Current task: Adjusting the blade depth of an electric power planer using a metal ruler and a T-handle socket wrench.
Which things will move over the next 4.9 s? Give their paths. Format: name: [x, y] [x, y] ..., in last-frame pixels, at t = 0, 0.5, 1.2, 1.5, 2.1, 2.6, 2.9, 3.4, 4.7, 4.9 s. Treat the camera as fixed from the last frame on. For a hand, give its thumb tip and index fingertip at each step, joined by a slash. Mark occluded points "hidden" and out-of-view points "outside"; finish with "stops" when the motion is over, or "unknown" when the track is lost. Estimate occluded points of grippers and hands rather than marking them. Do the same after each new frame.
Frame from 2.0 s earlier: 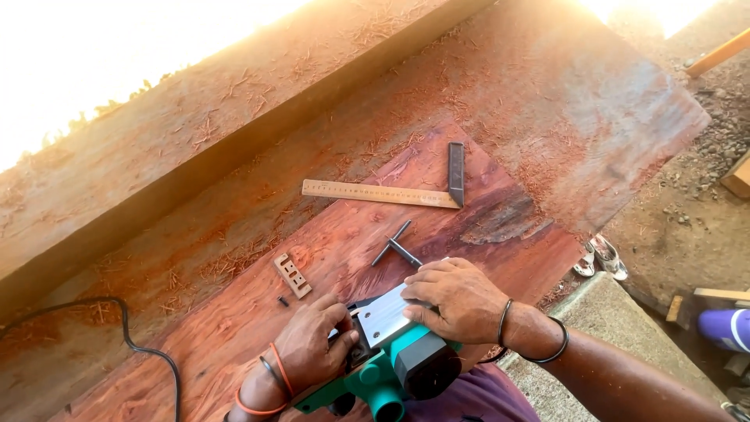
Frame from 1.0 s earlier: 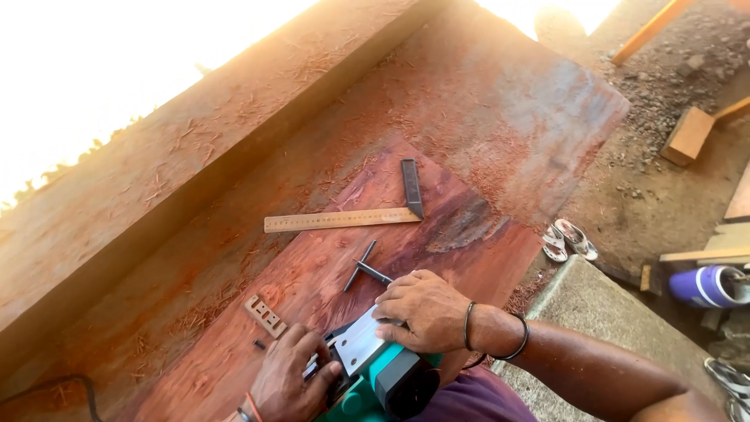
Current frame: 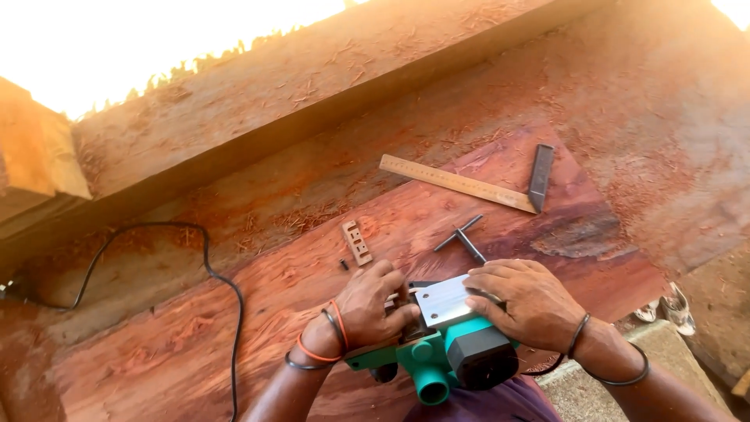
left hand: [411, 312]/[399, 303] [402, 316]/[403, 306] [401, 317]/[400, 309] [404, 317]/[398, 309] [404, 319]/[402, 313] [410, 316]/[398, 309] [415, 317]/[389, 315] [410, 314]/[400, 311] [409, 228]/[402, 224] [412, 230]/[406, 212]

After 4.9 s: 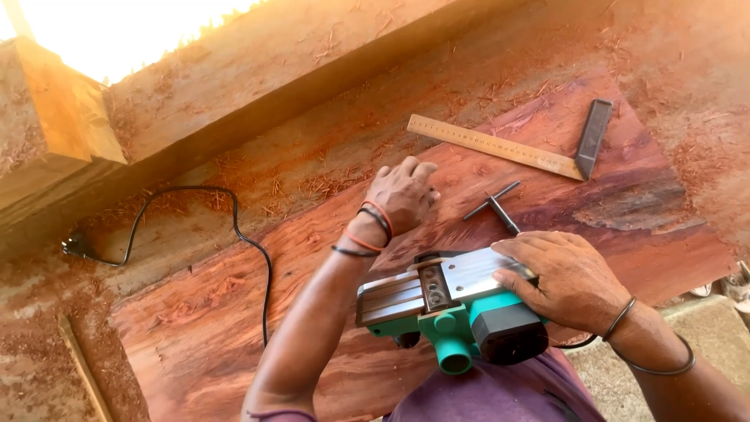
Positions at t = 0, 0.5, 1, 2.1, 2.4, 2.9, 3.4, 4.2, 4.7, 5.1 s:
left hand: [436, 198]/[430, 179] [397, 290]/[387, 267] [401, 298]/[390, 276] [435, 328]/[422, 257] [436, 327]/[419, 261] [436, 327]/[423, 262] [433, 326]/[420, 260] [431, 325]/[420, 267] stops
right hand: [501, 276]/[500, 247] [451, 334]/[429, 304] [450, 334]/[426, 306] [462, 326]/[443, 275] [462, 327]/[448, 276] [463, 324]/[445, 275] [464, 325]/[447, 277] [466, 327]/[449, 278] [464, 341]/[440, 315] [462, 342]/[444, 316]

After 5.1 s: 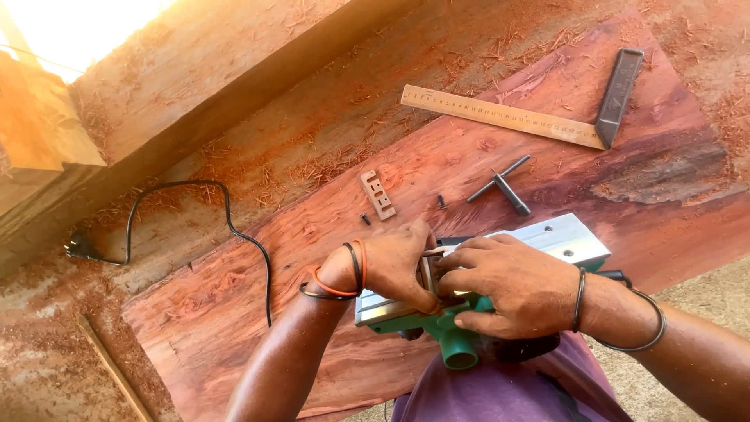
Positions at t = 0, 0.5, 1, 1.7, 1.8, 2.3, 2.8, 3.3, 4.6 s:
teal electric planer: [472, 295] [471, 297] [471, 298] [470, 296] [469, 296] [466, 297] [462, 294] [461, 295] [456, 295]
left hand: [432, 311]/[422, 248] [425, 319]/[416, 257] [428, 317]/[417, 261] [427, 316]/[411, 255] [426, 316]/[410, 255] [422, 315]/[404, 255] [421, 317]/[400, 253] [419, 318]/[399, 252] [416, 316]/[405, 260]
right hand: [463, 328]/[446, 300] [460, 330]/[445, 301] [460, 330]/[444, 300] [458, 330]/[441, 298] [456, 330]/[440, 298] [443, 268]/[438, 251] [433, 260]/[439, 254] [431, 262]/[440, 257] [431, 290]/[439, 284]

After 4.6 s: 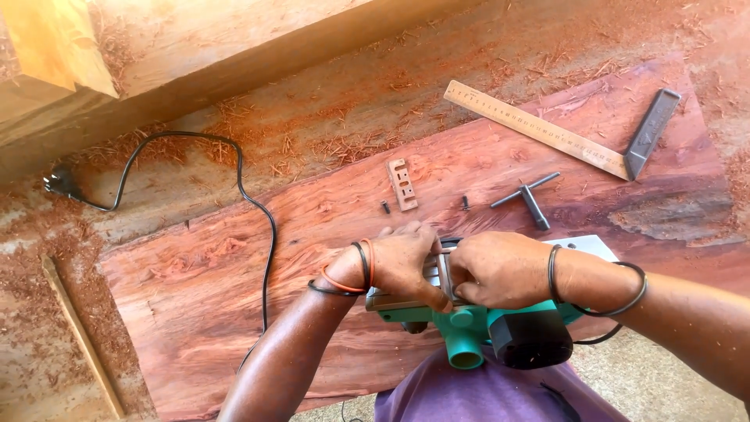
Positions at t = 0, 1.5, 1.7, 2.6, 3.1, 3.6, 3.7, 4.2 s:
teal electric planer: [484, 300] [484, 299] [483, 299] [484, 299] [488, 301] [510, 304] [515, 305] [528, 317]
slotted metal planer blade: [444, 278] [444, 278] [443, 278] [444, 276] [443, 277] [453, 318] [464, 316] hidden
left hand: [443, 315]/[429, 257] [446, 314]/[426, 251] [445, 311]/[426, 252] [444, 312]/[425, 252] [438, 311]/[422, 251] [447, 363]/[431, 273] [464, 357]/[448, 271] [427, 337]/[344, 258]
right hand: [462, 292]/[469, 287] [456, 259]/[464, 255] [453, 260]/[465, 254] [468, 289]/[464, 278] [477, 315]/[469, 297] [491, 320]/[470, 262] [486, 324]/[463, 271] [532, 147]/[535, 143]

